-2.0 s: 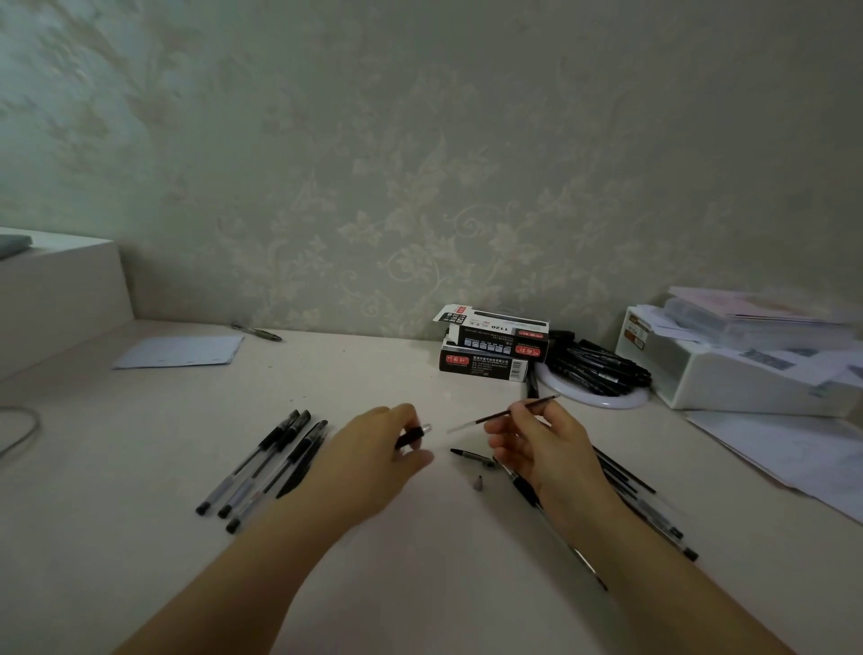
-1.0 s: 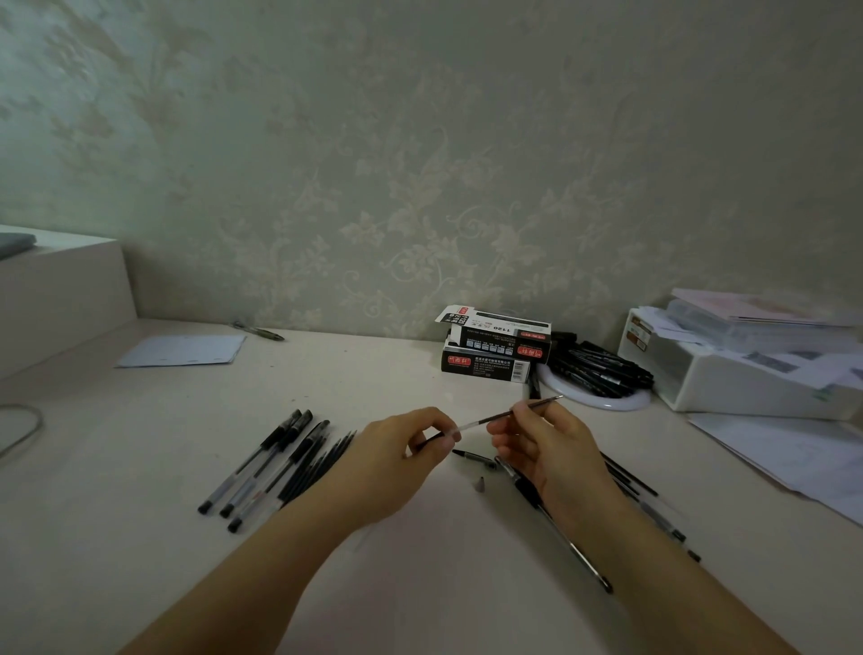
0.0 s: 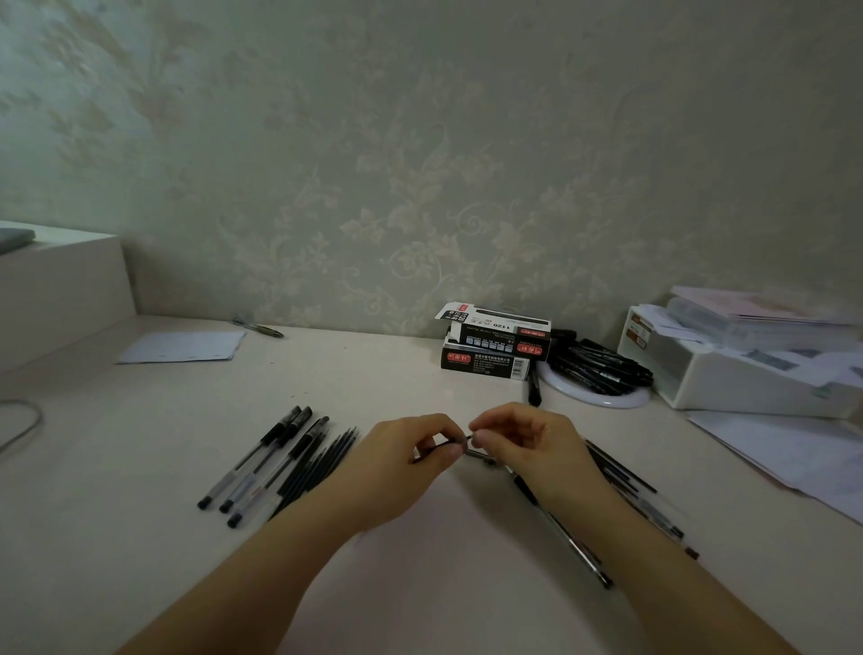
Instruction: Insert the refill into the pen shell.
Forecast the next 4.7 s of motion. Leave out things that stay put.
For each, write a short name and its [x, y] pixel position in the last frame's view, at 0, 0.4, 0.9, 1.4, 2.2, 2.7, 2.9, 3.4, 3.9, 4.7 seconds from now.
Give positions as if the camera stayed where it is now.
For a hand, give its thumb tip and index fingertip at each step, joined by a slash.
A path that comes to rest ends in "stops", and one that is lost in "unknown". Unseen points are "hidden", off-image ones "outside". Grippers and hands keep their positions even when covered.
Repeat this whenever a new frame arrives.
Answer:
clear pen shell with black grip: [426, 451] [435, 449] [434, 444] [436, 443] [423, 440] [424, 444] [424, 445] [430, 445] [419, 426] hidden
silver cone pen tip: [470, 458] [466, 449] [471, 445] [469, 444] [460, 437] [458, 441] hidden hidden hidden hidden
pen cap with black clip: [477, 455] hidden hidden hidden [481, 452] [475, 438] [471, 439] [468, 445] [462, 414] hidden
clear pen shell with black grip: [554, 523] [554, 523] [554, 523] [554, 523] [554, 523] [554, 523] [554, 523] [554, 523] [554, 523] [568, 544]
left hand: [463, 441]/[470, 443] [456, 442]/[470, 446] [462, 441]/[473, 439] [461, 442]/[471, 438] [445, 436]/[452, 431] [447, 445]/[444, 436] [453, 444]/[444, 432] [456, 442]/[446, 447] [442, 418]/[431, 420] [310, 405]/[294, 405]
right hand: [475, 437]/[469, 428] [470, 448]/[466, 446] [471, 431]/[473, 454] [472, 427]/[469, 449] [471, 446]/[469, 438] [473, 444]/[465, 435] [469, 444]/[460, 435] [472, 446]/[462, 441] [473, 430]/[472, 403] [499, 471]/[519, 474]

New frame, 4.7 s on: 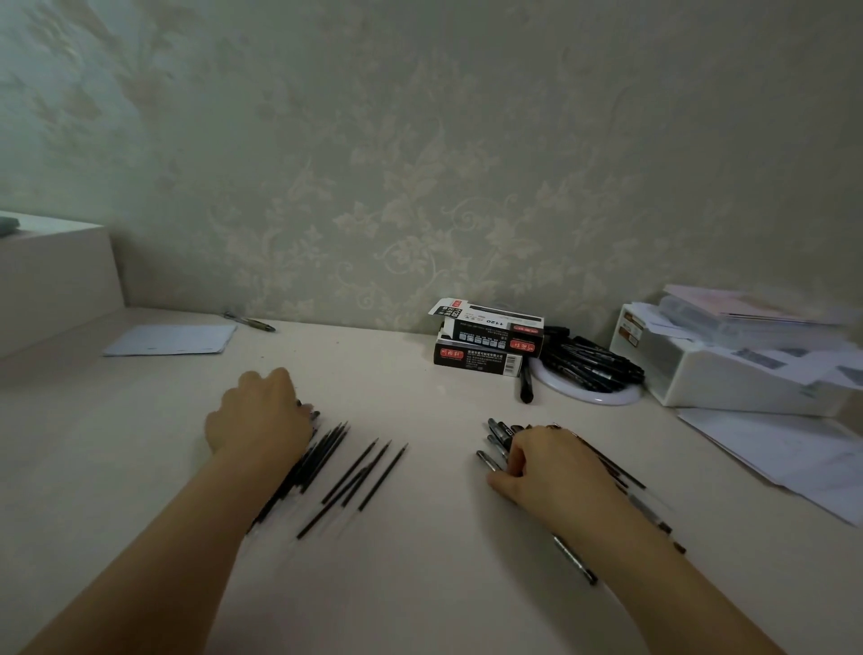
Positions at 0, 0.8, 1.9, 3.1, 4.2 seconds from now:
clear pen shell with black grip: [556, 539] [460, 443] [434, 444] [438, 463] [443, 447]
pen cap with black clip: [491, 463] [495, 421] [483, 469] stops
silver cone pen tip: hidden hidden [459, 422] [469, 448] [465, 436]
left hand: [301, 399]/[285, 400] [470, 436]/[475, 434] [444, 429]/[425, 425] [466, 490]/[451, 456] [453, 431]/[452, 448]
right hand: [490, 467]/[510, 469] [472, 414]/[469, 426] [478, 460]/[479, 452] [473, 419]/[476, 423] [469, 433]/[465, 430]

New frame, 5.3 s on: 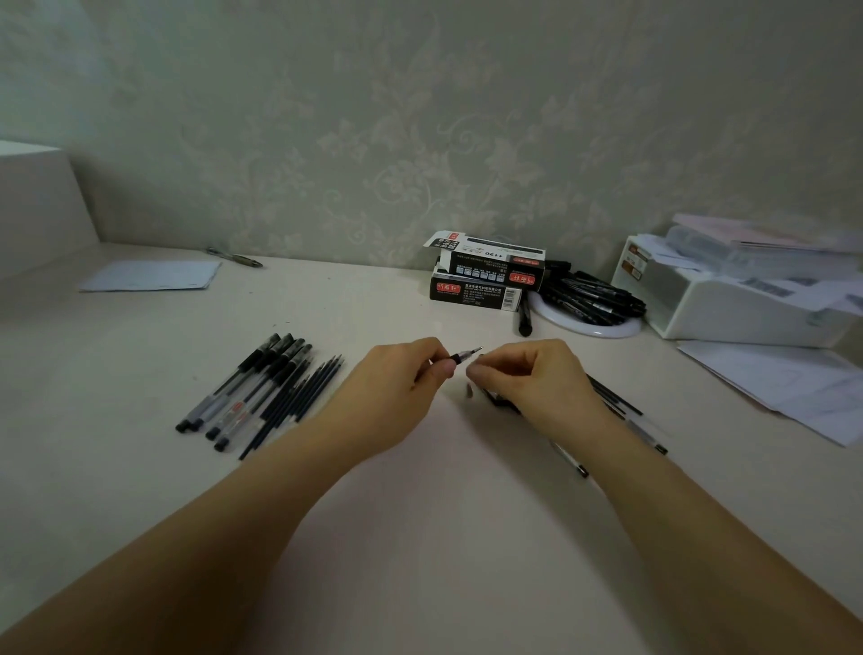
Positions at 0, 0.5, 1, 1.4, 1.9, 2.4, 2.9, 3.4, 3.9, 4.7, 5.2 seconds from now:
clear pen shell with black grip: [442, 362] [438, 373] [448, 357] [421, 353] [370, 354] [371, 368] [444, 348] [432, 359] [432, 355] [440, 366] [442, 370]
silver cone pen tip: [468, 390] [468, 390] [468, 390] [468, 390] [468, 390] [468, 390] [468, 390] [468, 390] [468, 390] [468, 390] [516, 438]
thin black ink refill: [473, 351] [470, 362] [470, 352] [582, 303] hidden hidden hidden hidden hidden hidden hidden
thin black ink refill: hidden hidden hidden hidden [363, 420] [378, 380] [455, 360] [512, 333] [510, 332] [465, 356] [468, 359]
left hand: [449, 357]/[449, 371] [446, 370]/[442, 380] [462, 357]/[458, 365] [434, 356]/[423, 359] [381, 379]/[363, 377] [367, 376]/[350, 378] [454, 353]/[444, 354] [442, 355]/[450, 357] [440, 347]/[449, 354] [448, 364]/[453, 366] [451, 366]/[456, 369]
right hand: [467, 367]/[464, 371] [465, 392]/[465, 381] [475, 341]/[463, 348] [616, 309]/[599, 323] [585, 363]/[584, 355] [568, 316]/[560, 311] [458, 346]/[440, 358] [549, 316]/[528, 323] [546, 315]/[526, 322] [496, 404]/[495, 406] [507, 440]/[512, 425]

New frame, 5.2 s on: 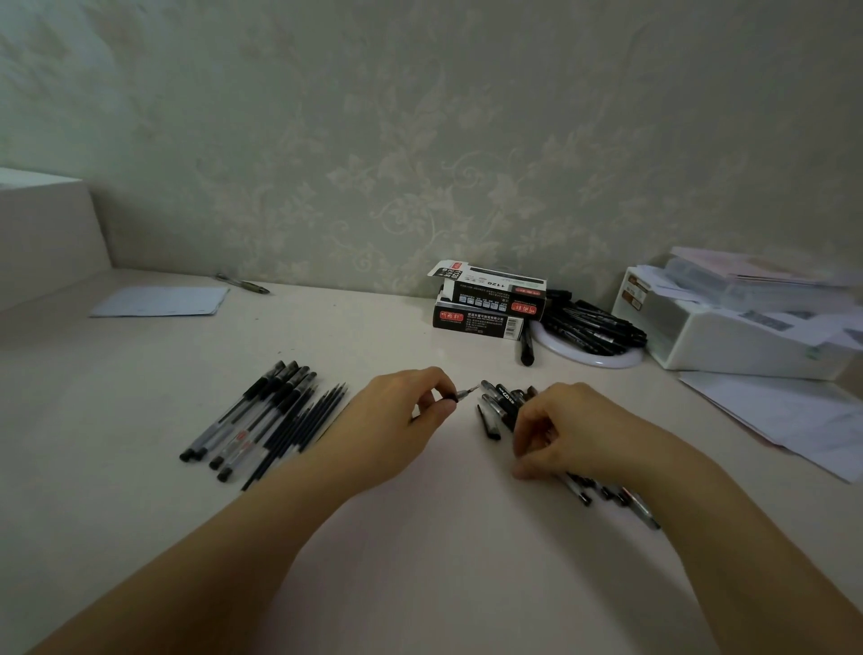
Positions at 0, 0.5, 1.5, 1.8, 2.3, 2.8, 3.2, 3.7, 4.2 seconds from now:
clear pen shell with black grip: [445, 401] [446, 404] [448, 413] [447, 416] [448, 406] [446, 407] [447, 407] [445, 396] [425, 396]
silver cone pen tip: [519, 471] [531, 473] [486, 425] [472, 410] [477, 403] [472, 403] [473, 403] [474, 395] [455, 389]
left hand: [454, 398]/[459, 399] [455, 403]/[465, 402] [460, 409]/[474, 405] [464, 413]/[478, 412] [469, 407]/[470, 400] [466, 407]/[468, 402] [464, 408]/[468, 404] [464, 402]/[462, 398] [438, 394]/[444, 394]
right hand: [510, 473]/[515, 457] [520, 479]/[527, 458] [499, 417]/[494, 415] [475, 414]/[470, 408] [477, 389]/[476, 409] [476, 383]/[479, 424] [475, 383]/[479, 422] [475, 383]/[476, 416] [474, 416]/[481, 411]

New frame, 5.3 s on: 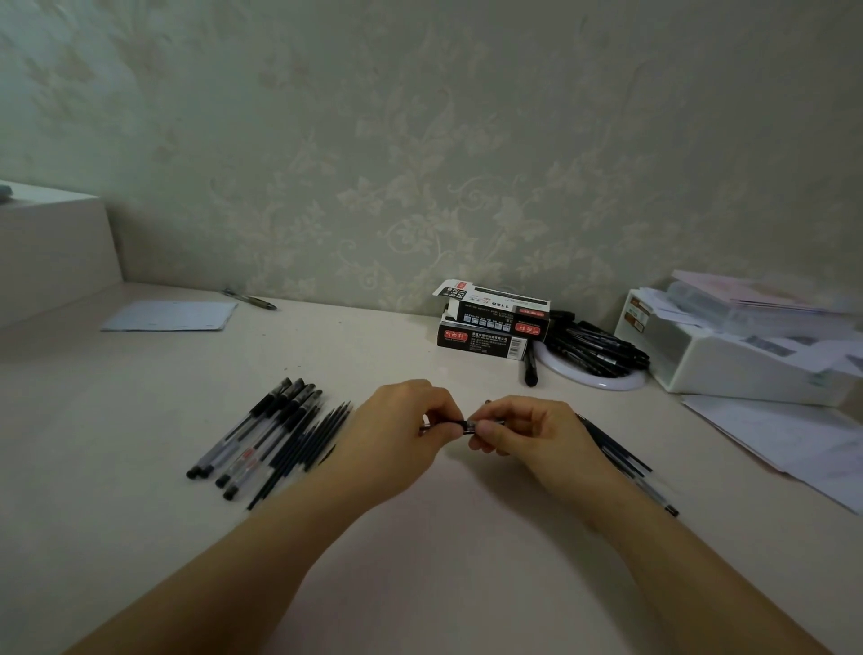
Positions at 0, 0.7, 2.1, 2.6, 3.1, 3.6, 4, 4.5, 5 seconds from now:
clear pen shell with black grip: [442, 427] [280, 356] [229, 417] stops
pen cap with black clip: [475, 427] [310, 345] [276, 382] stops
clear pen shell with black grip: hidden hidden [473, 459] [443, 426] [453, 417] [420, 429] [437, 412] [445, 418] [442, 411]
pen cap with black clip: hidden hidden [490, 383] [491, 413] [497, 409] [491, 401] [457, 441] [465, 434] [465, 434]
silver cone pen tip: hidden hidden hidden hidden hidden hidden [450, 409] [468, 418] [463, 409]
left hand: [463, 422]/[465, 425] [286, 347]/[290, 349] [466, 397]/[465, 405] [465, 422]/[464, 431] [480, 412]/[454, 415] [432, 443]/[450, 434] [433, 403]/[437, 399] [462, 415]/[461, 411] [456, 405]/[452, 409]
right hand: [476, 427]/[466, 422] [481, 405]/[481, 384] [483, 400]/[473, 425] [474, 403]/[467, 415] [478, 400]/[474, 420] [502, 403]/[496, 401] [463, 438]/[453, 435] [469, 404]/[461, 414] [460, 412]/[465, 389]

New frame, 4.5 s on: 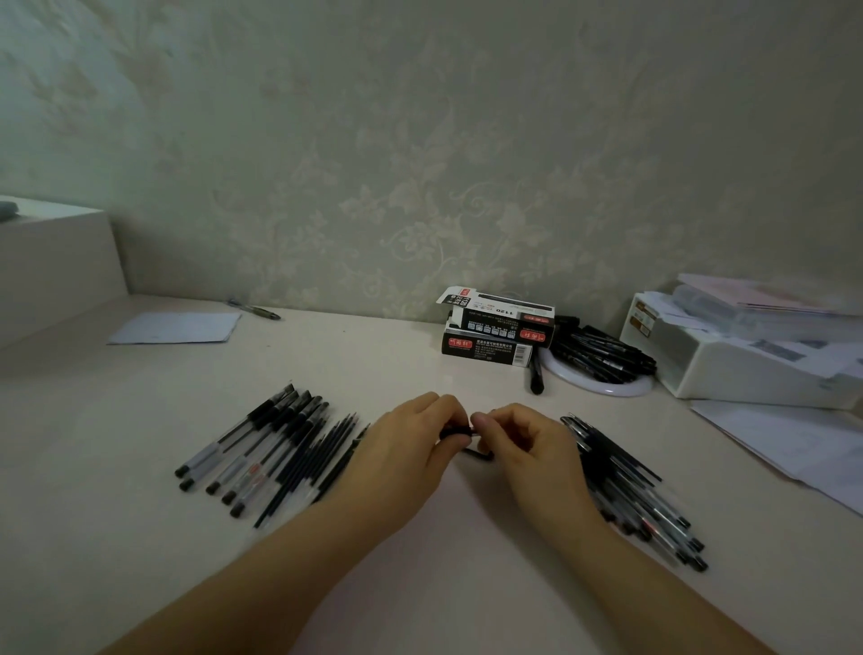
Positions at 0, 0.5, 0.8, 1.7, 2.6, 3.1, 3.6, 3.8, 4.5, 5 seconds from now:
clear pen shell with black grip: [452, 431] [448, 424] [452, 420] [451, 421] [438, 423] [450, 423] [435, 417] [434, 420] [358, 420] [370, 430]
silver cone pen tip: [475, 431] [469, 422] [469, 418] [469, 422] [458, 463] stops
thin black ink refill: hidden hidden hidden hidden [462, 416] [475, 419] [587, 389] [595, 425] hidden hidden
left hand: [468, 428]/[467, 424] [462, 418]/[458, 421] [462, 416]/[458, 419] [462, 417]/[461, 425] [447, 415]/[444, 424] [470, 421]/[468, 424] [451, 411]/[446, 420] [453, 412]/[447, 422] [371, 431]/[348, 423] [364, 423]/[360, 426]
right hand: [475, 416]/[467, 427] [467, 424]/[471, 401] [471, 417]/[464, 423] [473, 428]/[469, 415] [456, 458]/[442, 450] [485, 412]/[472, 410] [614, 405]/[598, 394] [598, 428]/[592, 423] [497, 423]/[485, 417] [474, 439]/[461, 437]

